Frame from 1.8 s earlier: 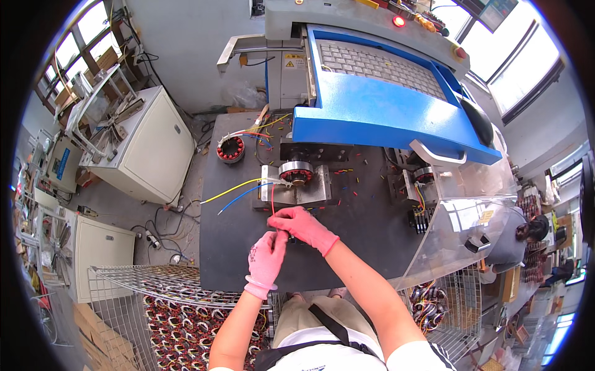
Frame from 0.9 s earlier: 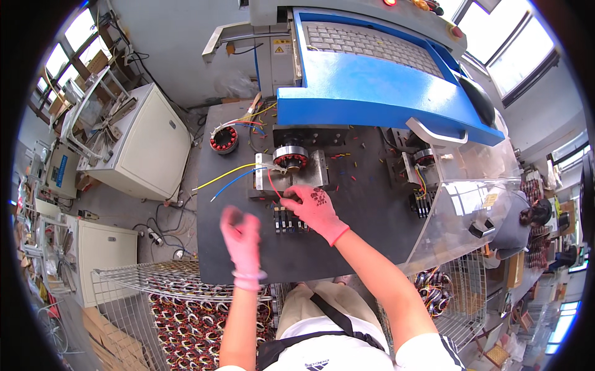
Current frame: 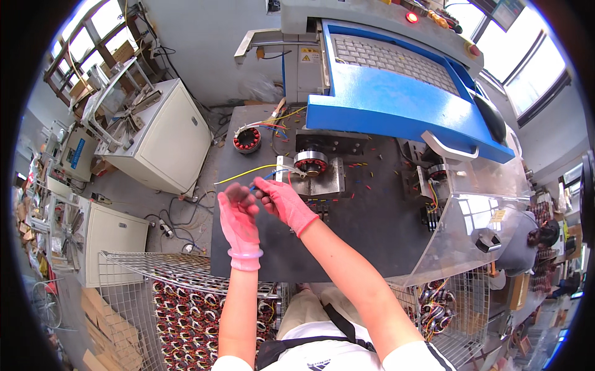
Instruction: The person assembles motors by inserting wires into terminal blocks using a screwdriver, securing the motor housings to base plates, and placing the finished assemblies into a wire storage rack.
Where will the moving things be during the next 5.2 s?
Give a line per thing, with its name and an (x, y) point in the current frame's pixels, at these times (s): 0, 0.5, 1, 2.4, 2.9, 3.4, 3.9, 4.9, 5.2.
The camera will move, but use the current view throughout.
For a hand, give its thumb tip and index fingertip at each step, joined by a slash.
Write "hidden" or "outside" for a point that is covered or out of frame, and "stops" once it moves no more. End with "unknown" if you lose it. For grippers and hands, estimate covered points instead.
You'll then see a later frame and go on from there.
red-wound motor stator with three leads: (438, 172) (438, 172) (438, 172) (438, 172) (438, 172) (438, 172) (438, 172) (441, 225) (430, 306)
clear sliding safety cover with black handle: (474, 221) (474, 221) (474, 221) (474, 221) (448, 209) (385, 222) (308, 218) (308, 233) (308, 233)
left hand: (220, 194)/(236, 184) (302, 250)/(298, 230) (288, 233)/(279, 218) (286, 242)/(279, 232) (271, 246)/(263, 239) (306, 309)/(296, 305) (396, 302)/(391, 287) (421, 244)/(417, 235) (411, 301)/(425, 287)
right hand: (261, 176)/(255, 187) (303, 200)/(306, 200) (298, 205)/(302, 202) (304, 212)/(306, 205) (506, 247)/(511, 246) (433, 276)/(429, 271) (379, 288)/(374, 283) (449, 220)/(445, 209) (428, 272)/(415, 271)

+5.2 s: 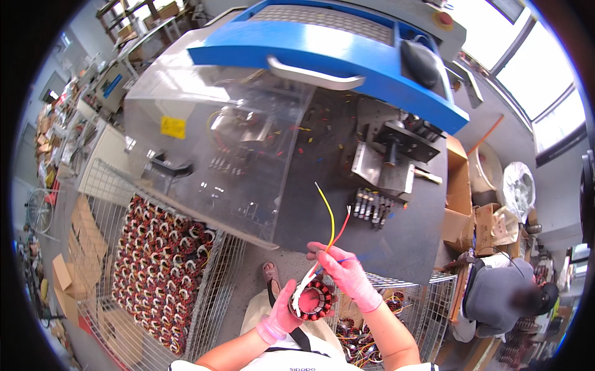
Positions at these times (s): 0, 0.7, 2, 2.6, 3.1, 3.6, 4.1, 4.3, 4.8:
red-wound motor stator with three leads: (312, 300) (186, 326) (211, 230) (206, 236) hidden hidden hidden hidden hidden
red-wound motor stator with three leads: hidden hidden hidden hidden hidden (329, 328) (335, 326) (347, 335) (303, 337)
left hand: (289, 279)/(324, 279) (175, 318)/(192, 312) (206, 321)/(217, 314) (196, 317)/(205, 310) (235, 307)/(238, 296) (351, 298)/(356, 283) (350, 298)/(358, 284) (345, 309)/(351, 295) (299, 329)/(305, 317)
right hand: (321, 254)/(311, 249) (184, 326)/(185, 320) (212, 238)/(212, 235) (200, 249)/(199, 241) (376, 337)/(375, 334) (338, 330)/(341, 328) (340, 328)/(344, 326) (349, 337)/(347, 329) (326, 355)/(327, 336)

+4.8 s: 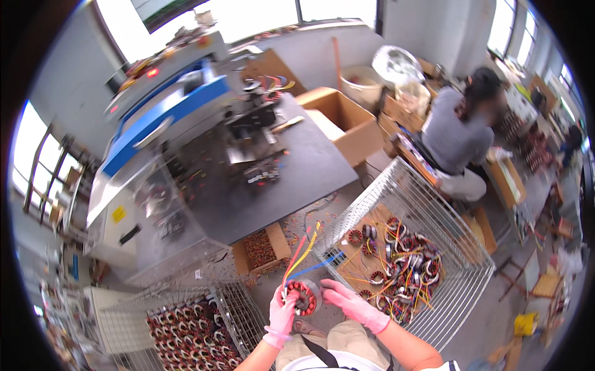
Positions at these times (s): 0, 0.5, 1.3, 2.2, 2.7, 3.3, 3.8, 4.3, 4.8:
red-wound motor stator with three leads: (302, 297) (233, 332) (266, 227) (296, 175) (256, 155) (248, 139) stops
left hand: (295, 294)/(292, 281) (204, 321)/(219, 312) (209, 297)/(208, 298) (263, 214)/(264, 217) (222, 184)/(226, 185) (245, 184)/(242, 180) (275, 199)/(266, 185) (281, 210)/(274, 194) (242, 173)/(238, 169)
right hand: (326, 292)/(322, 282) (225, 333)/(235, 314) (264, 215)/(268, 213) (299, 174)/(304, 165) (261, 156)/(262, 143) (253, 141)/(253, 131) (257, 165)/(261, 165) stops

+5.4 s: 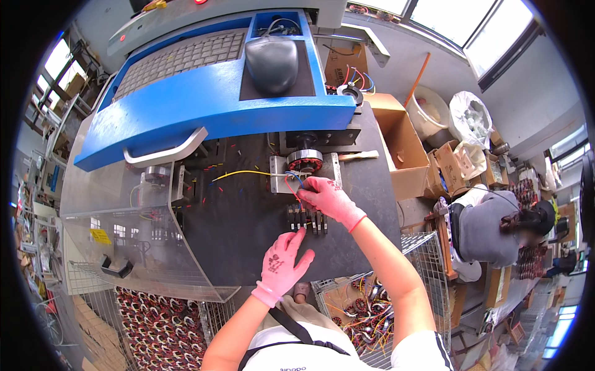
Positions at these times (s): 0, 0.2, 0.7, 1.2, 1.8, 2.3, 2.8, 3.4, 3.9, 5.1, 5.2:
red-wound motor stator with three leads: (157, 173) (157, 173) (157, 173) (157, 173) (157, 173) (157, 173) (157, 173) (157, 173) (157, 173) (149, 192) (145, 270)
clear sliding safety cover with black handle: (130, 237) (130, 237) (130, 237) (130, 237) (130, 237) (130, 237) (130, 237) (192, 229) (314, 201) (342, 232) (342, 232)
left hand: (309, 253)/(304, 232) (307, 253)/(300, 229) (291, 232)/(282, 217) (284, 241)/(294, 231) (267, 222)/(277, 214) (301, 256)/(296, 233) (296, 273)/(290, 255) (240, 324)/(237, 314) (187, 279)/(172, 267) (159, 256)/(159, 238) (135, 271)/(148, 250)
right hand: (302, 194)/(304, 198) (302, 200)/(305, 197) (297, 203)/(302, 199) (277, 195)/(275, 203) (269, 190)/(270, 199) (299, 207)/(302, 202) (279, 232)/(283, 213) (294, 293)/(293, 286) (426, 248)/(413, 256) (155, 200)/(157, 185) (147, 260)/(151, 250)

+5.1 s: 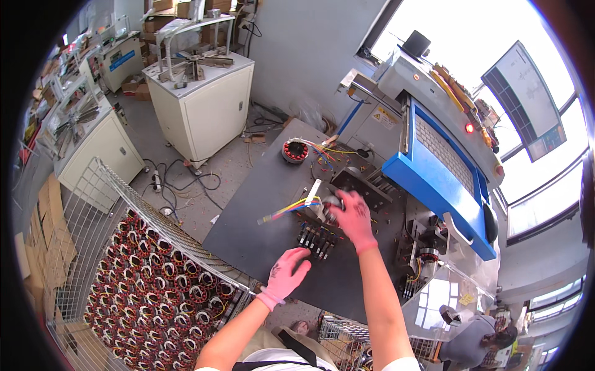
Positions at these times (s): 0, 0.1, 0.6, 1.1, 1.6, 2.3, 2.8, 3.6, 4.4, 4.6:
red-wound motor stator with three leads: (335, 209) (304, 279) (308, 369) outside (223, 325) (234, 306) (235, 307) (232, 312) (237, 314) (237, 314)
left hand: (303, 267)/(305, 250) (266, 269)/(297, 257) (277, 362)/(307, 350) outside outside (225, 311)/(224, 301) (220, 310)/(221, 299) (222, 305)/(222, 298) (218, 306)/(218, 295) (219, 306)/(217, 295)
right hand: (330, 217)/(334, 204) (317, 272)/(312, 262) (327, 334)/(318, 329) outside (222, 336)/(232, 333) (232, 318)/(240, 316) (232, 319)/(238, 315) (229, 323)/(233, 319) (234, 325)/(238, 321) (234, 325)/(239, 322)

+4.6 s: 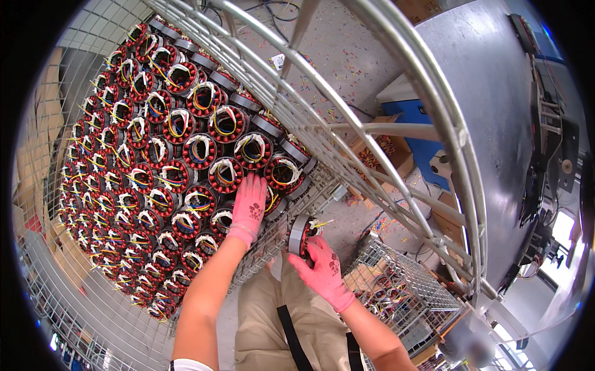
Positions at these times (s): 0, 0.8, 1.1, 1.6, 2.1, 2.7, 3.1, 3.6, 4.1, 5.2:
red-wound motor stator with three leads: (302, 237) (301, 223) (300, 229) (293, 228) (236, 281) (224, 300) (231, 299) (236, 298) stops
red-wound motor stator with three leads: (260, 197) (259, 197) (259, 200) (256, 200) (236, 209) (267, 193) stops
left hand: (257, 197)/(260, 177) (259, 220)/(259, 198) (265, 221)/(254, 197) (270, 218)/(258, 195) (238, 298)/(238, 281) (213, 316)/(222, 300) (220, 317)/(229, 300) (225, 315)/(234, 299) stops
right hand: (291, 259)/(299, 250) (288, 245)/(297, 236) (288, 249)/(298, 240) (282, 251)/(290, 242) (251, 306)/(245, 294) (271, 209)/(269, 195) (265, 210)/(267, 199) (268, 209)/(270, 199) (263, 206)/(265, 198) (261, 205)/(266, 195)

